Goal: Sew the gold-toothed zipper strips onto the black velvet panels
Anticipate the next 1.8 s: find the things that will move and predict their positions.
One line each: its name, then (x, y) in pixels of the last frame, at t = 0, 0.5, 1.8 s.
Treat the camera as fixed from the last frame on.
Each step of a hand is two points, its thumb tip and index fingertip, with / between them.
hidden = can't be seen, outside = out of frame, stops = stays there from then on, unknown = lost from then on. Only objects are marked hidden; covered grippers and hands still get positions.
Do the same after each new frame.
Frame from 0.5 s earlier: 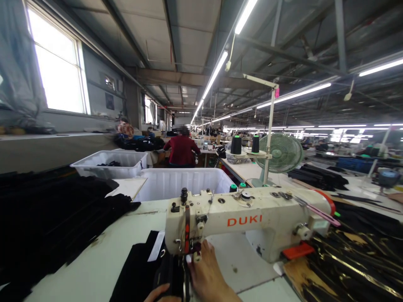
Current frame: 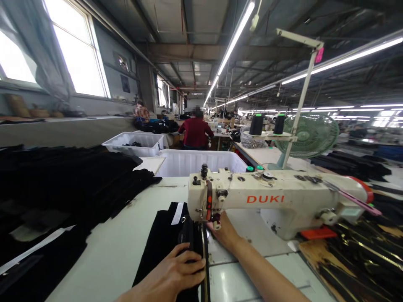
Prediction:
black velvet panel with leather tab and white label: (169, 250) hidden (169, 216)
gold-toothed zipper strip: (205, 260) (204, 248) (203, 237)
right hand: (206, 219)/(203, 212) (212, 247)/(201, 236) (212, 252)/(198, 240)

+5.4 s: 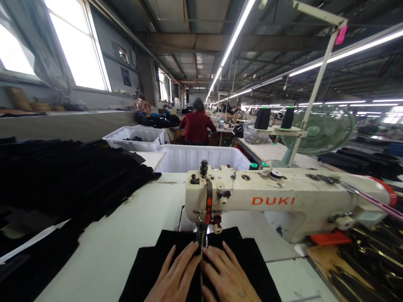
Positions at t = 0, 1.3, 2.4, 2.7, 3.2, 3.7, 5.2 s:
black velvet panel with leather tab and white label: (242, 264) (243, 252) (239, 245) (239, 242) (238, 239) (244, 276) (249, 289)
gold-toothed zipper strip: (202, 264) (202, 257) (202, 251) (202, 253) (201, 251) (205, 283) (205, 274)
plain black velvet panel: hidden (164, 254) (164, 251) (163, 249) (162, 248) (160, 284) outside
right hand: (208, 280)/(198, 263) (202, 266)/(200, 252) (200, 261)/(202, 250) (202, 257)/(199, 244) (205, 249)/(198, 237) (207, 282)/(201, 259) outside

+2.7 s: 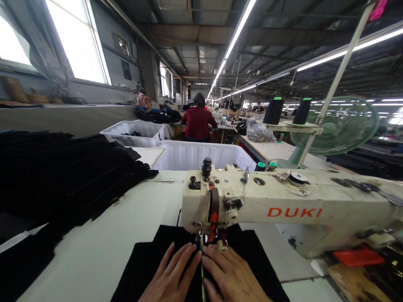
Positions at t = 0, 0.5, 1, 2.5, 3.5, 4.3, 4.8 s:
black velvet panel with leather tab and white label: (249, 260) (247, 257) outside outside outside outside (252, 284)
gold-toothed zipper strip: (203, 270) (201, 269) outside outside outside outside (204, 280)
plain black velvet panel: (156, 264) (154, 263) outside outside outside outside (150, 290)
left hand: (194, 286)/(202, 256) (200, 291)/(204, 250) outside/(206, 279) outside outside outside unknown
right hand: (202, 277)/(199, 260) (207, 268)/(198, 252) outside/(201, 280) outside outside outside unknown

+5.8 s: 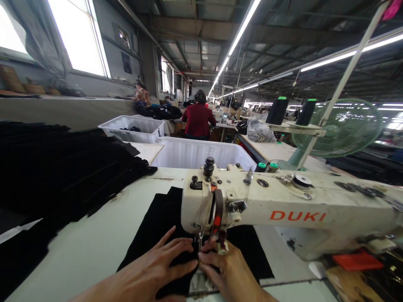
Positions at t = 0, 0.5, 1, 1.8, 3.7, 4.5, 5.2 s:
black velvet panel with leather tab and white label: (246, 250) (246, 243) (247, 240) (245, 243) hidden hidden hidden
plain black velvet panel: (157, 235) (159, 230) (160, 228) (161, 221) hidden hidden hidden
black velvet panel with leather tab and white label: (20, 250) (20, 250) (20, 250) (20, 250) outside hidden hidden
left hand: (182, 297)/(205, 263) (182, 283)/(205, 253) (181, 277)/(204, 255) (176, 262)/(200, 249) outside unknown
right hand: (200, 263)/(196, 263) (207, 248)/(201, 240) (209, 242)/(203, 234) (203, 256)/(194, 245) (218, 248)/(217, 239) outside outside

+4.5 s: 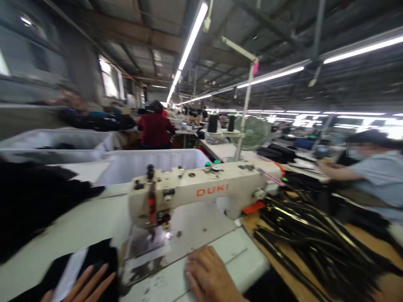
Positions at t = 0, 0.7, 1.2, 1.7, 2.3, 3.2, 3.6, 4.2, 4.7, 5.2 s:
black velvet panel with leather tab and white label: hidden hidden (71, 281) (98, 281) (105, 257) (107, 259) (111, 249) (110, 247) (101, 290) outside
gold-toothed zipper strip: hidden (262, 239) (167, 265) (157, 277) (159, 272) (158, 264) (159, 255) (159, 254) (158, 279) outside
right hand: (190, 273)/(188, 273) (270, 248)/(265, 245) (173, 240)/(168, 242) (156, 277)/(149, 259) (156, 276)/(152, 262) (162, 262)/(154, 256) (160, 256)/(154, 243) (163, 249)/(153, 237) (181, 287)/(165, 277) outside

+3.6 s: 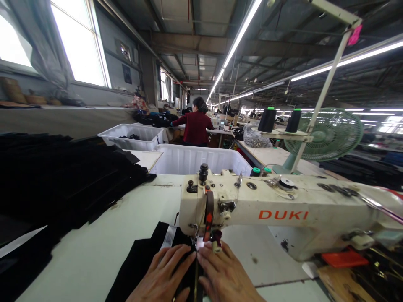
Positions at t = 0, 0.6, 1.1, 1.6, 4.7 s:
black velvet panel with leather tab and white label: (156, 267) (156, 264) outside outside (157, 256)
gold-toothed zipper strip: (197, 273) (198, 274) outside outside (199, 270)
left hand: (180, 283)/(197, 257) (185, 281)/(199, 254) outside outside outside
right hand: (198, 275)/(193, 255) (202, 266)/(192, 247) outside outside (212, 258)/(204, 254)

